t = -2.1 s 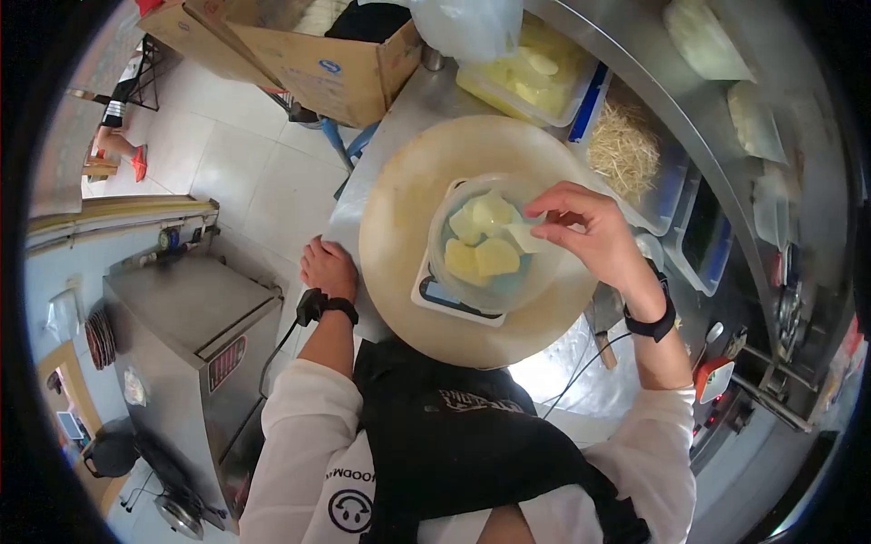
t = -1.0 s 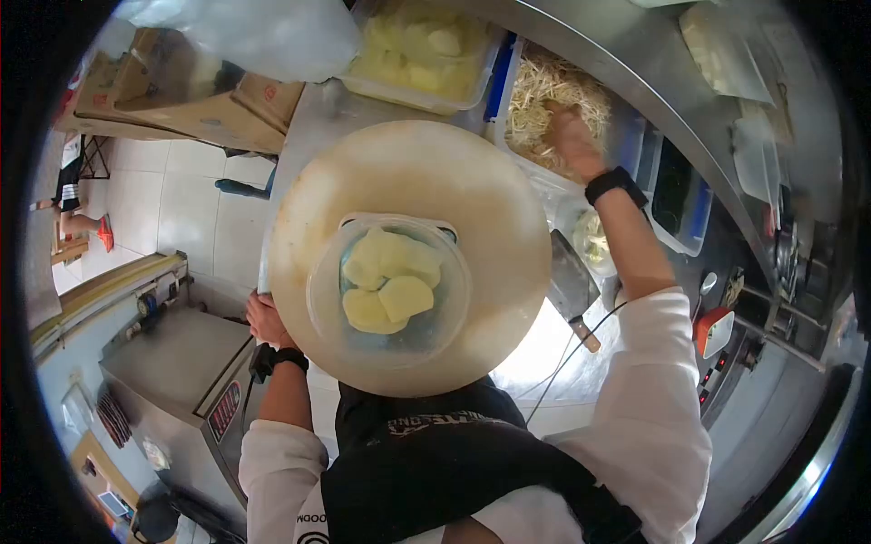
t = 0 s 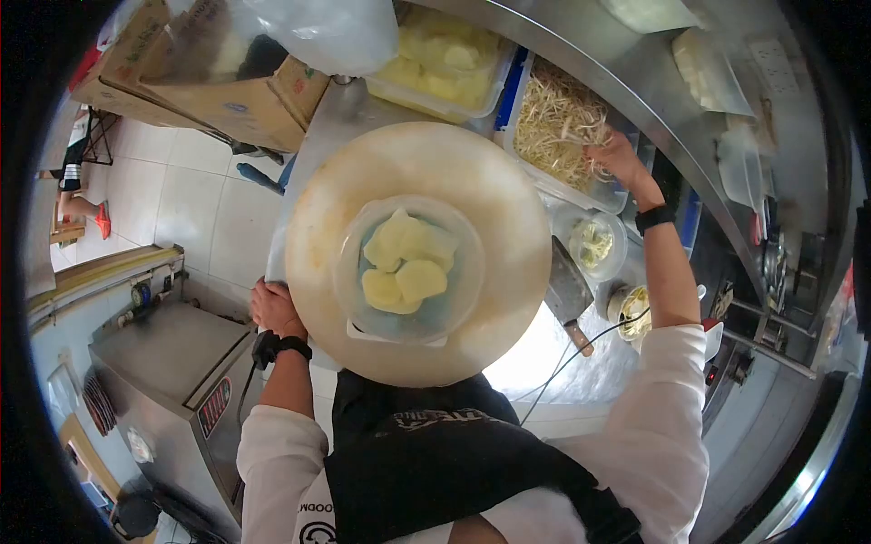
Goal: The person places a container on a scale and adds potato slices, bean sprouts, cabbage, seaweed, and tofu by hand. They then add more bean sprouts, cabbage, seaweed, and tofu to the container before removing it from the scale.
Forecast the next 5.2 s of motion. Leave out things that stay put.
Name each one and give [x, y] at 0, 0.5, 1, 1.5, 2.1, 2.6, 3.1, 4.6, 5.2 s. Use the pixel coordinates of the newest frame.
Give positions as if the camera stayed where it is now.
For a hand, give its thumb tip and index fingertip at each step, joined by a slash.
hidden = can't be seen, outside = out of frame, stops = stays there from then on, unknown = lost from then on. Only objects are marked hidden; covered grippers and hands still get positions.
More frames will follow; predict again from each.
large handful of bean sprouts: [585, 141] [611, 160] [412, 249] [409, 260] stops
small pinch of bean sprouts: hidden hidden hidden hidden hidden [603, 144] [623, 170] [410, 236] [410, 236]
handful of pale cabbage pieces: [593, 242] [593, 242] [593, 242] [593, 242] [593, 242] [593, 242] [593, 242] [628, 245] [572, 268]
left hand: [270, 283]/[261, 277] [269, 284]/[263, 280] [268, 285]/[263, 279] [269, 284]/[263, 279] [406, 213]/[408, 187] [439, 289]/[478, 264] [334, 292]/[317, 243] [489, 390]/[513, 388] [399, 406]/[425, 406]
right hand: [582, 154]/[583, 137] [616, 178]/[612, 156] [419, 284]/[394, 239] [435, 306]/[409, 281] [561, 159]/[568, 153] [594, 147]/[600, 158] [602, 223]/[583, 213] [627, 248]/[630, 236] [585, 316]/[582, 273]

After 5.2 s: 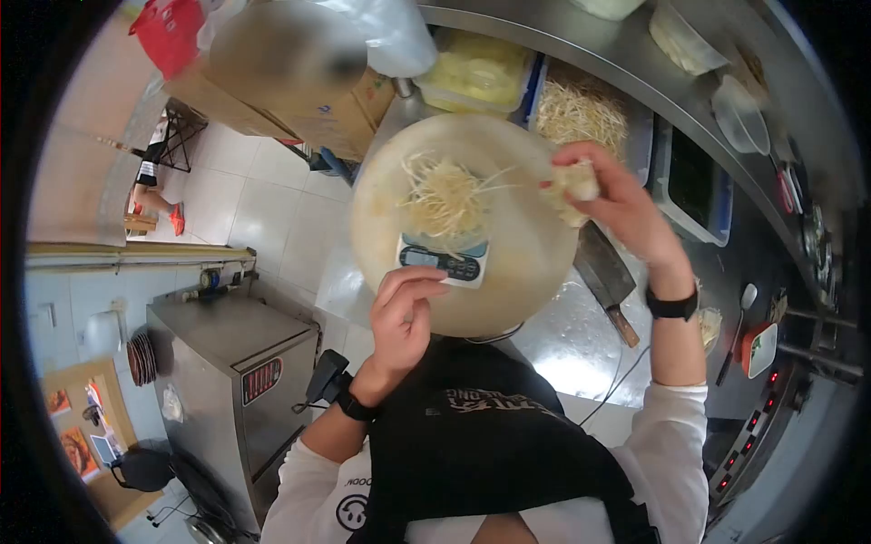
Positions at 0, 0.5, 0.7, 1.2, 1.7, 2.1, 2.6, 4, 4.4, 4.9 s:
handful of pale cabbage pieces: [572, 188] [445, 189] stops
bunch of dark green seaweed strips: hidden hidden hidden [677, 195] [712, 189] hidden hidden [452, 197] stops
left hand: [420, 294]/[440, 290] [446, 254]/[466, 240] [508, 200]/[518, 146] [489, 183]/[493, 168] [423, 184]/[423, 158] [387, 198]/[387, 177] [350, 244]/[352, 220] [352, 249]/[351, 227] [418, 315]/[428, 311] [448, 323]/[459, 321]
right hand: [568, 194]/[556, 157] [672, 188]/[661, 187] [699, 205]/[697, 199] [676, 195]/[679, 187] [709, 181]/[711, 172] [724, 197]/[721, 183] [790, 115]/[756, 94] [752, 175]/[752, 173] [751, 132]/[750, 121] [723, 123]/[722, 99]

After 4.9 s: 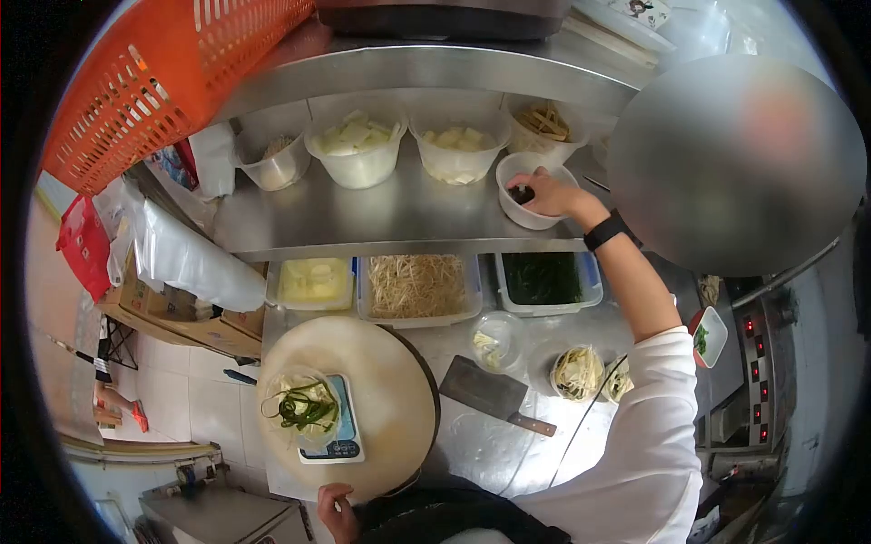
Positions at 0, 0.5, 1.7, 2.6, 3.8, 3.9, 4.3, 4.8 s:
black wood ear mushroom pieces: [521, 194] [543, 172] [308, 401] stops
bunch of yellow tofu skin strips: hidden hidden hidden hidden [552, 122] [553, 119] [559, 121] [573, 118]
left hand: [340, 493]/[347, 490] [344, 496]/[349, 494] [361, 487]/[367, 487] [357, 475]/[363, 476] stops
right hand: [523, 208]/[514, 182] [537, 170]/[535, 167] [550, 150]/[549, 147] [580, 120]/[582, 119] [548, 110]/[555, 102] [557, 103]/[562, 102] [578, 109]/[581, 105] [575, 100]/[571, 102]

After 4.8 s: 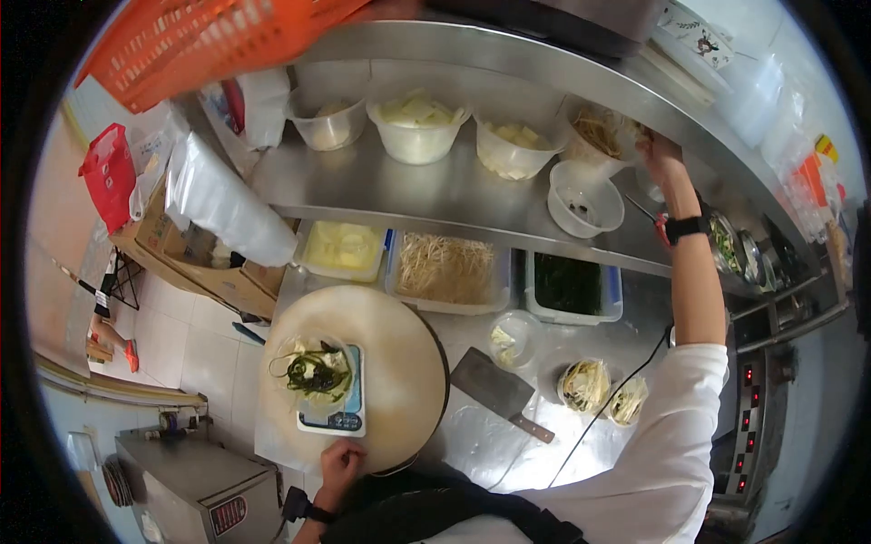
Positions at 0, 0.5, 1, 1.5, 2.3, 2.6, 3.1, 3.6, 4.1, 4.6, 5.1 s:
bunch of yellow tofu skin strips: [629, 137] [385, 309] [309, 371] stops
white tofu squares: hidden hidden hidden hidden hidden hidden [316, 361] [317, 384] stops
left hand: [354, 451]/[360, 454] [344, 467]/[349, 467] [277, 439]/[279, 435] [316, 420]/[314, 399] [282, 405]/[282, 397] [275, 400]/[271, 389] [277, 405]/[275, 396] [283, 410]/[280, 399] stops
right hand: [635, 120]/[630, 122] [357, 313]/[356, 314] [304, 378]/[290, 367] [532, 128]/[527, 122] [513, 134]/[514, 124] [532, 125]/[537, 122] [301, 372]/[296, 362] [400, 106]/[405, 96] [437, 110]/[448, 101] [430, 113]/[441, 106] [422, 109]/[421, 101]

